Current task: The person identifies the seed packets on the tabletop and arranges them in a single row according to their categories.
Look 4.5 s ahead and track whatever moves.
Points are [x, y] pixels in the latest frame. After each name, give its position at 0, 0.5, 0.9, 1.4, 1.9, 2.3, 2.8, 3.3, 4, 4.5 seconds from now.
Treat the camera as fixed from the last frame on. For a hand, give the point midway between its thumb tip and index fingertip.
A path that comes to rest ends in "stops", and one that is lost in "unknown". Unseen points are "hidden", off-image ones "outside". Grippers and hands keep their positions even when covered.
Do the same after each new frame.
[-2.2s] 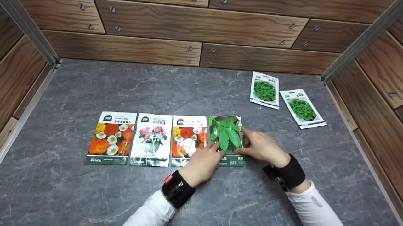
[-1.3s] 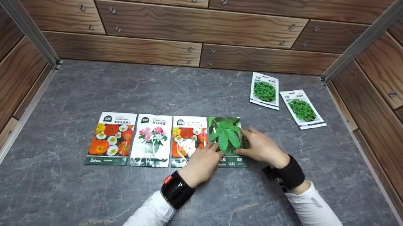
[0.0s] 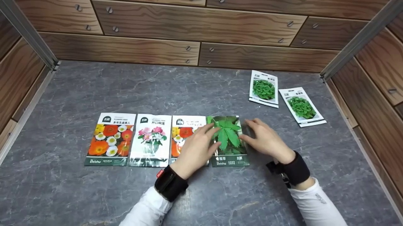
white mint seed packet: [264, 89] [264, 89] [263, 88] [261, 88] [263, 84] [259, 91] [257, 102] [259, 105] [266, 111] [267, 131]
left hand: [226, 138] [218, 126] [218, 126] [223, 126] [227, 121] [234, 110] [242, 116] [244, 118] [264, 140] [267, 156]
right hand: [247, 130] [266, 106] [271, 102] [269, 104] [277, 95] [271, 106] [270, 116] [277, 117] [285, 119] [285, 133]

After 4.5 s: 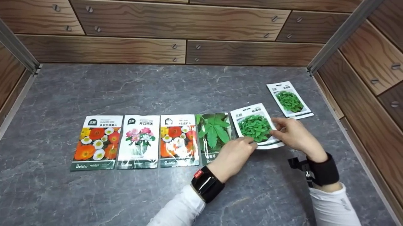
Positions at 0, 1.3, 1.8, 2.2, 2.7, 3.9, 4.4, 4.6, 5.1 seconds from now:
white mint seed packet: [255, 127] [250, 134] stops
left hand: [256, 151] [249, 164] [249, 165] [249, 166] [255, 162] [241, 120] stops
right hand: [273, 128] [264, 138] [265, 138] [265, 139] [267, 137] [297, 104] [300, 107] [302, 107] [307, 102]

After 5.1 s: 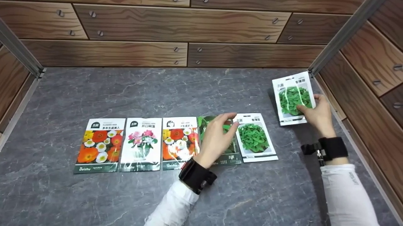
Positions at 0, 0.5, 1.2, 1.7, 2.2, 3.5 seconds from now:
white mint seed packet: [295, 99] [275, 100] [278, 105] [290, 109] [289, 124] [287, 134]
left hand: [243, 121] [254, 119] [264, 120] [289, 140] [285, 152] [289, 161]
right hand: [309, 104] [288, 108] [297, 111] [307, 115] [307, 126] [301, 137]

